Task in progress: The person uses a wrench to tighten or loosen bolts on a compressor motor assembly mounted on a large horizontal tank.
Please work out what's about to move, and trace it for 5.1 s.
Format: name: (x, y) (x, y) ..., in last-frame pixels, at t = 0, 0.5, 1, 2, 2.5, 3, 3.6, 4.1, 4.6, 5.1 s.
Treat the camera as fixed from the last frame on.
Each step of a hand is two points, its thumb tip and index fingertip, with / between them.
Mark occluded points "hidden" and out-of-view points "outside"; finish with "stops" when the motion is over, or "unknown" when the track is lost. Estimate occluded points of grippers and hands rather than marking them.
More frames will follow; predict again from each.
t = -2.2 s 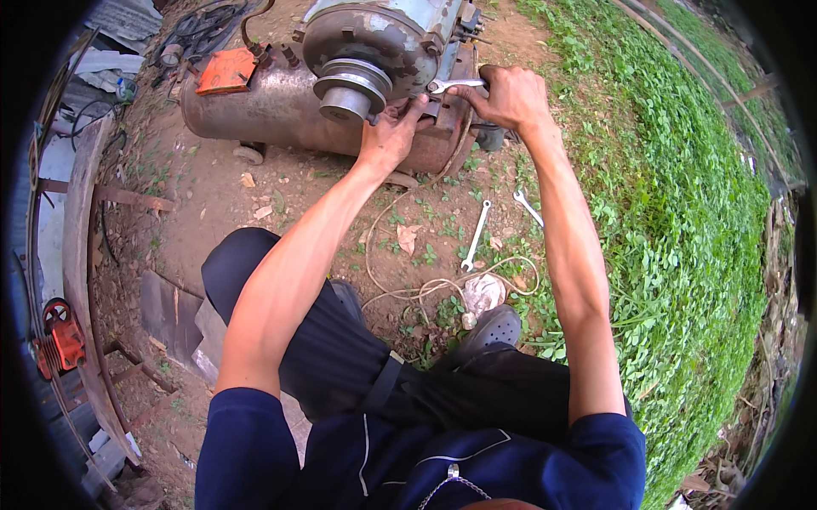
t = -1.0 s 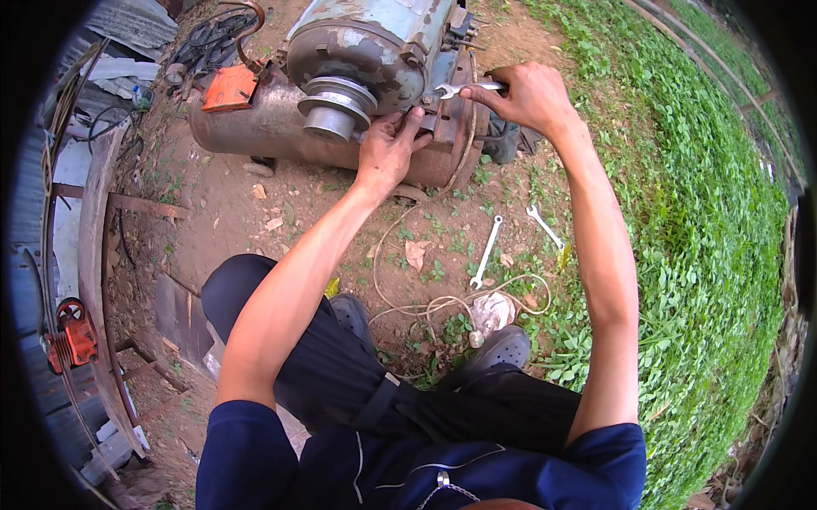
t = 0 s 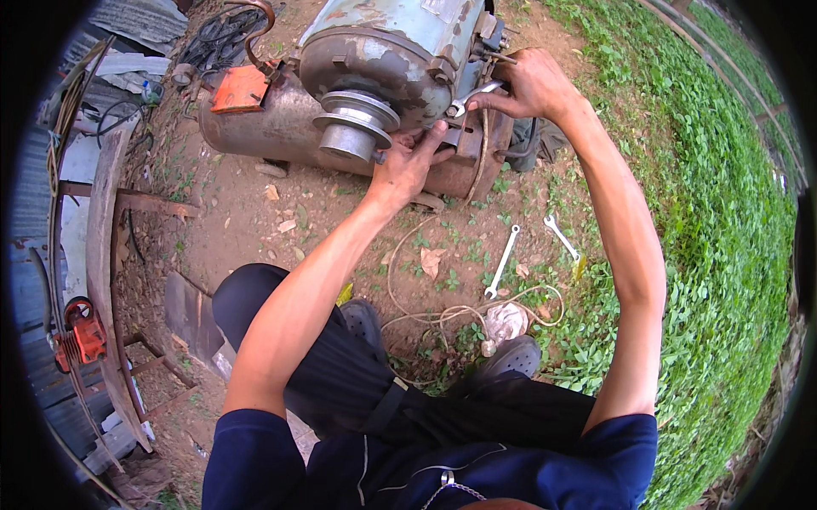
silver open-end wrench: (481, 94) (481, 94) (488, 109) (516, 106) (486, 96) (482, 97) (532, 124) (501, 91) (484, 93) (478, 93)
right hand: (473, 108)/(515, 87) (473, 103)/(517, 90) (476, 115)/(528, 119) (512, 111)/(550, 103) (481, 103)/(524, 87) (472, 106)/(511, 95) (518, 142)/(563, 151) (497, 104)/(531, 94) (477, 106)/(514, 82) (476, 104)/(501, 70)

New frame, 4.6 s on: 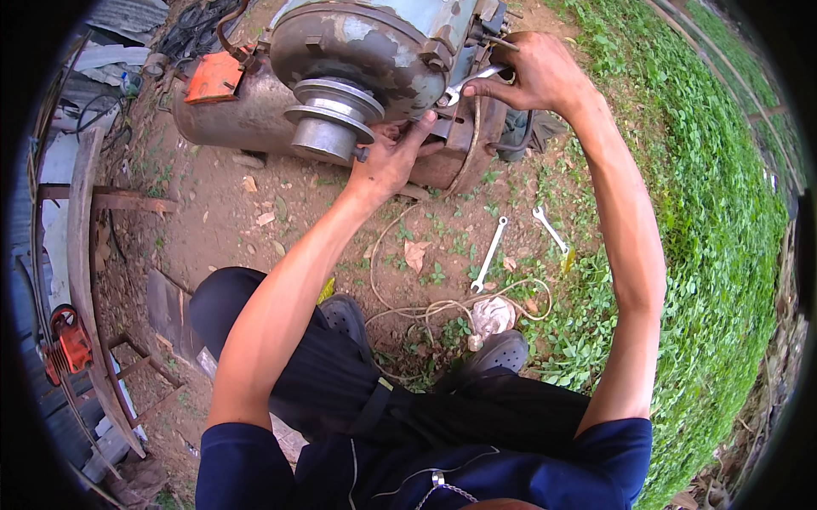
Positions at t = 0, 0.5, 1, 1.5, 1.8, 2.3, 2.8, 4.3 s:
silver open-end wrench: (476, 80) (469, 80) (470, 80) (471, 80) (473, 82) (477, 81) (513, 69) (481, 114)
left hand: (434, 113)/(439, 107) (433, 111)/(439, 108) (432, 110)/(441, 107) (434, 109)/(442, 106) (433, 108)/(439, 103) (433, 107)/(443, 105) (433, 109)/(442, 107) (444, 162)/(433, 130)
right hand: (468, 94)/(509, 69) (467, 91)/(495, 56) (468, 95)/(510, 70) (461, 97)/(511, 75) (463, 95)/(518, 79) (467, 96)/(518, 75) (501, 83)/(548, 76) (494, 137)/(524, 143)

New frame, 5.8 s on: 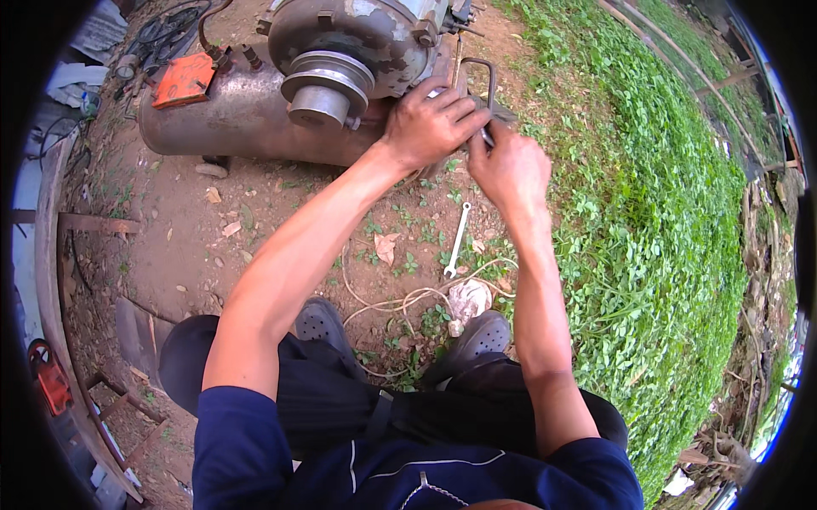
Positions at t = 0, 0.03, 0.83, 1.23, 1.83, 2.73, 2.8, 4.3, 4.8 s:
silver open-end wrench: (462, 111) (465, 110) (453, 71) (449, 75) (445, 68) (435, 68) (434, 67) (456, 62) (436, 68)
left hand: (467, 126)/(483, 113) (468, 127)/(487, 112) (471, 109)/(486, 73) (469, 110)/(482, 79) (459, 156)/(478, 144) (441, 142)/(452, 135) (436, 145)/(446, 136) (419, 122)/(403, 95) (419, 124)/(396, 91)
right hand: (476, 134)/(491, 141) (479, 132)/(494, 138) (483, 72)/(478, 64) (480, 89)/(477, 77) (445, 77)/(487, 66) (438, 75)/(478, 62) (438, 74)/(479, 58) (462, 63)/(491, 54) (433, 48)/(461, 59)

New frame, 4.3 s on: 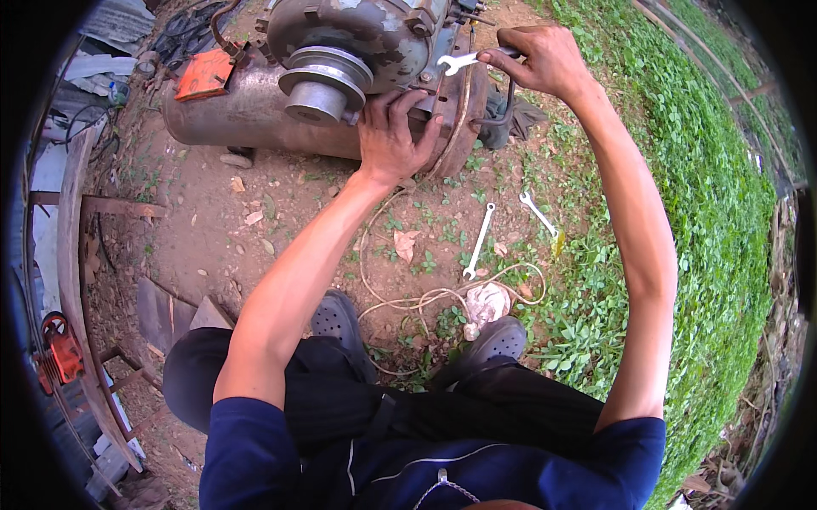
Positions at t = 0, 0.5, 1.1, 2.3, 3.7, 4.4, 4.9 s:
silver open-end wrench: (477, 57) (457, 64) (457, 66) (458, 73) (465, 70) (471, 94) (476, 116)
left hand: (439, 119)/(421, 91) (440, 121)/(414, 87) (440, 119)/(414, 81) (438, 122)/(412, 89) (502, 147)/(519, 112) (516, 148)/(529, 117) (490, 199)/(524, 141)
right hand: (483, 59)/(515, 50) (452, 43)/(485, 55) (454, 51)/(486, 53) (459, 81)/(488, 76) (486, 87)/(493, 72) (500, 111)/(511, 97) (497, 150)/(507, 150)

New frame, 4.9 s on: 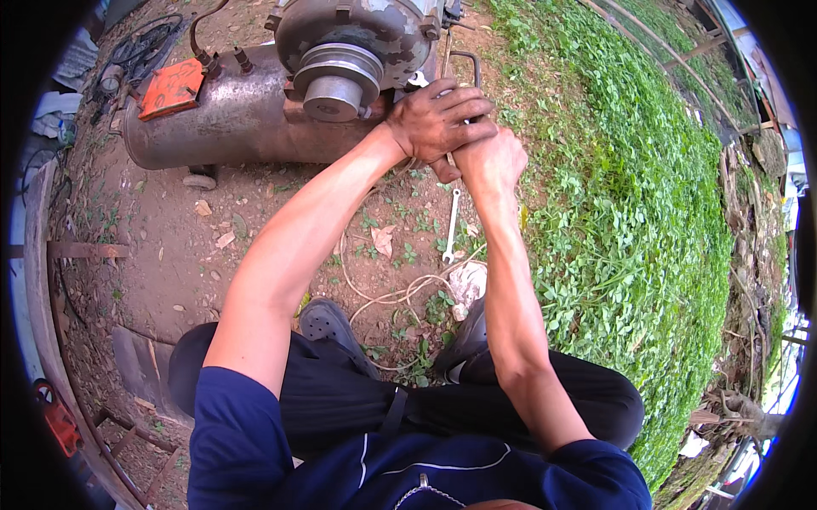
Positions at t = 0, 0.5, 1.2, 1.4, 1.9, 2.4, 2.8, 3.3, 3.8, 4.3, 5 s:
silver open-end wrench: (447, 106) (472, 73) (422, 62) (419, 66) (431, 65) (438, 79) (444, 107) (468, 80) (434, 62) (420, 68) (419, 71)
left hand: (472, 176)/(496, 122) (482, 155)/(497, 129) (464, 128)/(461, 120) (464, 121)/(461, 110) (461, 105)/(474, 92) (461, 112)/(486, 106) (462, 123)/(478, 129) (462, 142)/(491, 133) (424, 150)/(448, 140) (433, 133)/(451, 123) (434, 127)/(446, 117)
right hand: (466, 134)/(474, 134) (484, 82)/(512, 101) (430, 46)/(459, 52) (426, 53)/(454, 59) (453, 76)/(455, 62) (463, 100)/(469, 89) (460, 125)/(470, 130) (472, 91)/(501, 100) (437, 68)/(468, 61) (427, 70)/(462, 61) (421, 76)/(466, 69)

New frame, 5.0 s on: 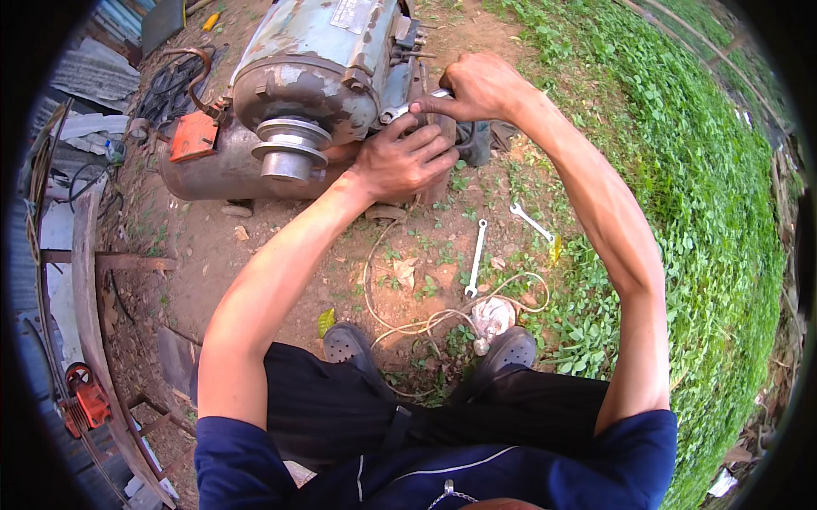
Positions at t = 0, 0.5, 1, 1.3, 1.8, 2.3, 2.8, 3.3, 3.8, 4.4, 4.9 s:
left hand: (439, 163)/(449, 152) (442, 168)/(440, 156) (406, 174)/(422, 148) (398, 179)/(403, 134) (410, 189)/(403, 136) (407, 182)/(405, 129) (426, 189)/(437, 147) (464, 153)/(488, 118) (434, 177)/(442, 120) (410, 197)/(394, 134) (448, 180)/(456, 124)
right hand: (415, 112)/(471, 96) (410, 112)/(458, 99) (426, 116)/(459, 99) (423, 113)/(465, 95) (419, 118)/(457, 102) (419, 111)/(457, 94) (415, 112)/(459, 104) (453, 115)/(447, 97) (443, 106)/(460, 96) (420, 108)/(455, 94) (425, 108)/(448, 100)

